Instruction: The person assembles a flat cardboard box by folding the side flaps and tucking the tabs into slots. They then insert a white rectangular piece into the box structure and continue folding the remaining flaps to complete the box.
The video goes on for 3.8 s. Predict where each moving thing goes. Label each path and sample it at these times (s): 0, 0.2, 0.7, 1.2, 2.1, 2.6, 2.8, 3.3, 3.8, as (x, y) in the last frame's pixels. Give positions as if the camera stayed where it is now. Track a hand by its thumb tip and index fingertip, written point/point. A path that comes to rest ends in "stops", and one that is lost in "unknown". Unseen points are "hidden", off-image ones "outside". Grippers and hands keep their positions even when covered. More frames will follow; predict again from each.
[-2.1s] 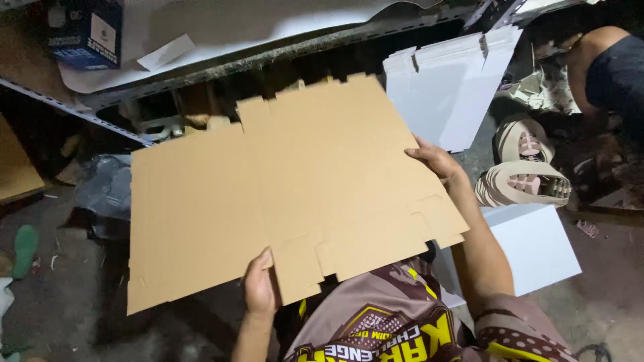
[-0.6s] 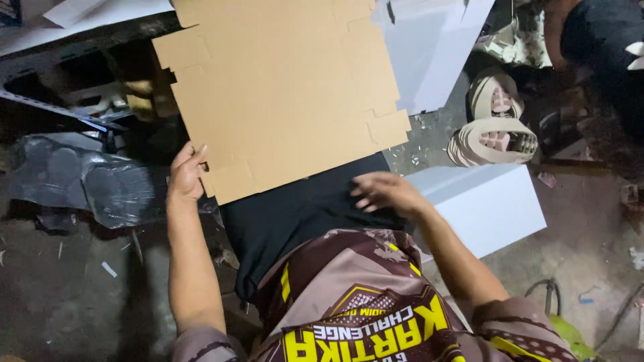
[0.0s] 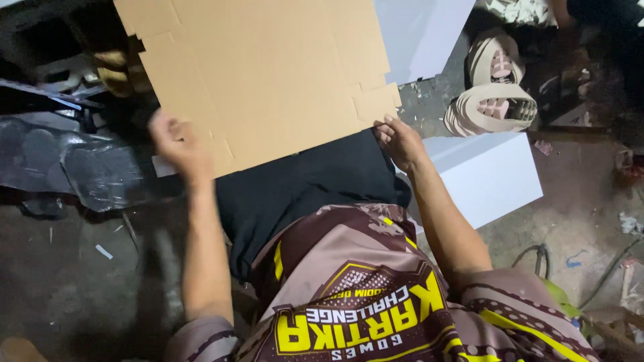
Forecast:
brown die-cut cardboard box blank: (264, 65) (264, 71) (265, 72) (265, 72) (264, 74) (264, 73) (264, 73) (263, 72) (277, 77)
left hand: (181, 122)/(172, 114) (326, 152)/(330, 122) (352, 141)/(356, 117) (355, 131)/(357, 115) (363, 124)/(358, 119) (364, 122)/(358, 120) (365, 123)/(361, 119) (364, 119)/(361, 118) (157, 177)/(153, 174)
right hand: (385, 117)/(382, 119) (376, 117)/(377, 119) (370, 116)/(373, 117) (371, 119)/(373, 121) (370, 120)/(373, 120) (369, 119)/(372, 121) (369, 119)/(373, 121) (369, 120)/(373, 121) (386, 118)/(386, 116)

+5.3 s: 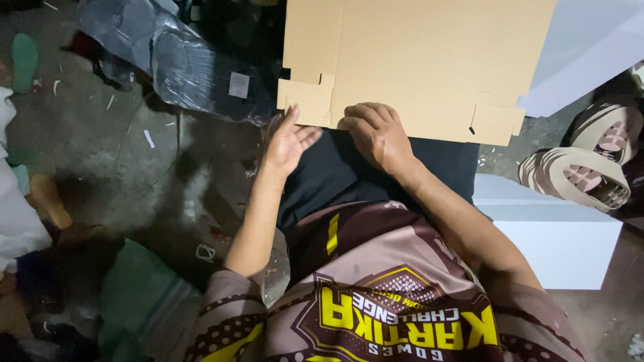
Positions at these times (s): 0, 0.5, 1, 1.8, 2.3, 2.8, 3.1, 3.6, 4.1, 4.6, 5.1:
brown die-cut cardboard box blank: (411, 55) (411, 54) (412, 54) (412, 55) (413, 55) (414, 50) (413, 52) (415, 53) (408, 51) (408, 39) (437, 1)
left hand: (296, 105)/(301, 116) (309, 105)/(316, 115) (308, 108)/(321, 107) (312, 106)/(324, 108) (310, 109)/(324, 108) (302, 106)/(320, 115) (288, 116)/(290, 116) (289, 118)/(290, 121) (287, 119)/(288, 121) (284, 115)/(286, 119) (387, 13)/(383, 13)
right hand: (349, 131)/(343, 121) (339, 131)/(337, 113) (340, 133)/(338, 116) (335, 116)/(337, 110) (335, 116)/(336, 112) (354, 107)/(354, 102) (300, 151)/(301, 142) (286, 189)/(297, 187) (441, 162)/(440, 156) (481, 125)/(481, 118) outside

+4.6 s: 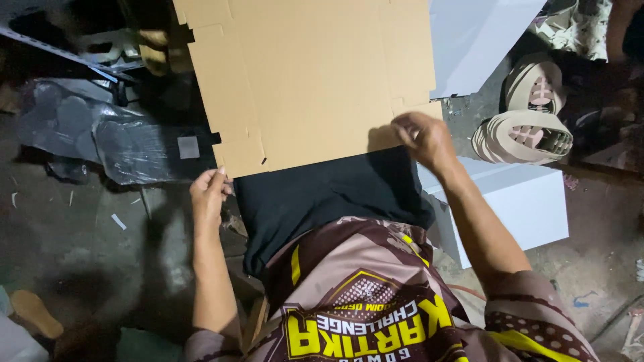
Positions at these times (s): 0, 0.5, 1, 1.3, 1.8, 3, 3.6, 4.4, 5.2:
brown die-cut cardboard box blank: (312, 70) (313, 39) (307, 20) (309, 12) (302, 11) (305, 35) (309, 21) (313, 25) (310, 44)
left hand: (223, 169)/(227, 172) (272, 61)/(270, 62) outside outside outside (144, 73)/(151, 74) outside outside (158, 61)/(162, 57)
right hand: (396, 127)/(394, 122) outside outside outside outside outside outside outside (422, 52)/(420, 36)

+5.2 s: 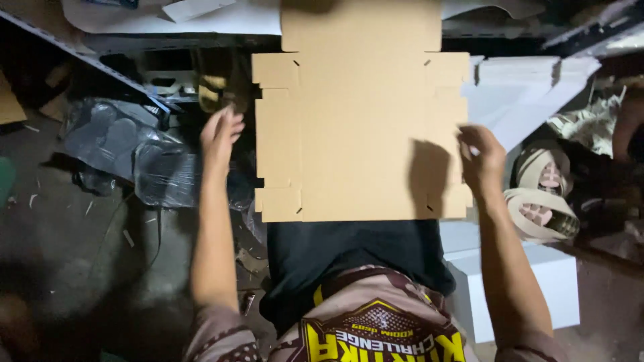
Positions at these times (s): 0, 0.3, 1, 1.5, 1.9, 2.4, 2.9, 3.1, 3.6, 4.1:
brown die-cut cardboard box blank: (362, 111) (362, 111) (358, 128) (360, 164) (361, 157) (353, 145) stops
left hand: (230, 112)/(230, 108) (258, 189)/(249, 177) (327, 224)/(332, 195) (326, 270)/(333, 241) (330, 281)/(328, 249) (340, 210)/(330, 164) (334, 202)/(312, 162) (331, 203)/(310, 163) (338, 202)/(310, 164) (336, 201)/(313, 165)
right hand: (460, 139)/(461, 127) (502, 196)/(505, 185) (387, 220)/(378, 188) (390, 273)/(381, 237) (401, 272)/(390, 244) (383, 207)/(391, 158) (380, 206)/(382, 161) (324, 257)/(322, 216) (368, 258)/(375, 217) (381, 236)/(397, 198)

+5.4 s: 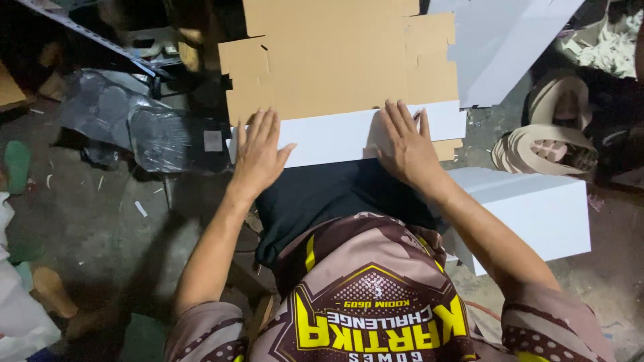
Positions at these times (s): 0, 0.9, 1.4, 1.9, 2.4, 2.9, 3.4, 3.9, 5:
left hand: (297, 146)/(279, 116) (376, 162)/(382, 150) (404, 158)/(404, 160) (404, 155)/(399, 162) (417, 152)/(405, 152) (412, 150)/(403, 159) (414, 150)/(404, 159) (415, 150)/(406, 157) (380, 158)/(378, 159)
right hand: (377, 151)/(381, 112) (439, 165)/(443, 132) (456, 175)/(464, 152) (424, 156)/(405, 128) (426, 159)/(404, 142) (413, 156)/(405, 151) (413, 157)/(411, 151) (427, 156)/(425, 153) (396, 151)/(403, 154)

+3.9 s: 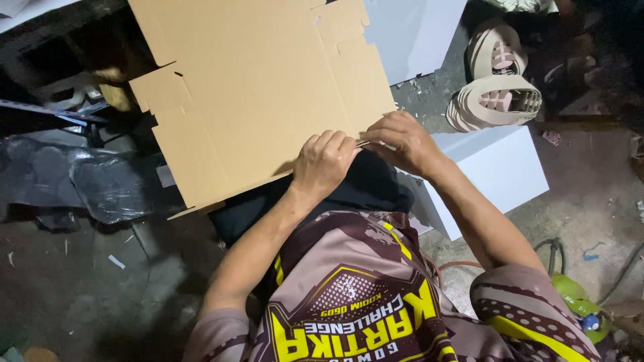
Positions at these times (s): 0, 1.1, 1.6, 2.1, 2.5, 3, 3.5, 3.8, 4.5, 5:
left hand: (353, 143)/(347, 152) (324, 158)/(322, 160) (330, 159)/(323, 148) (326, 163)/(318, 168) (329, 162)/(320, 165) (274, 180)/(273, 179) (210, 227)/(194, 212) (222, 225)/(205, 208) (227, 202)/(220, 179) (237, 198)/(232, 185)
right hand: (368, 145)/(366, 142) (335, 149)/(343, 149) (346, 152)/(347, 133) (346, 125)/(337, 112) (372, 109)/(371, 86) (337, 160)/(334, 155) (254, 177)/(261, 179) (256, 176)/(270, 180) (251, 191)/(264, 189) (247, 190)/(249, 187)

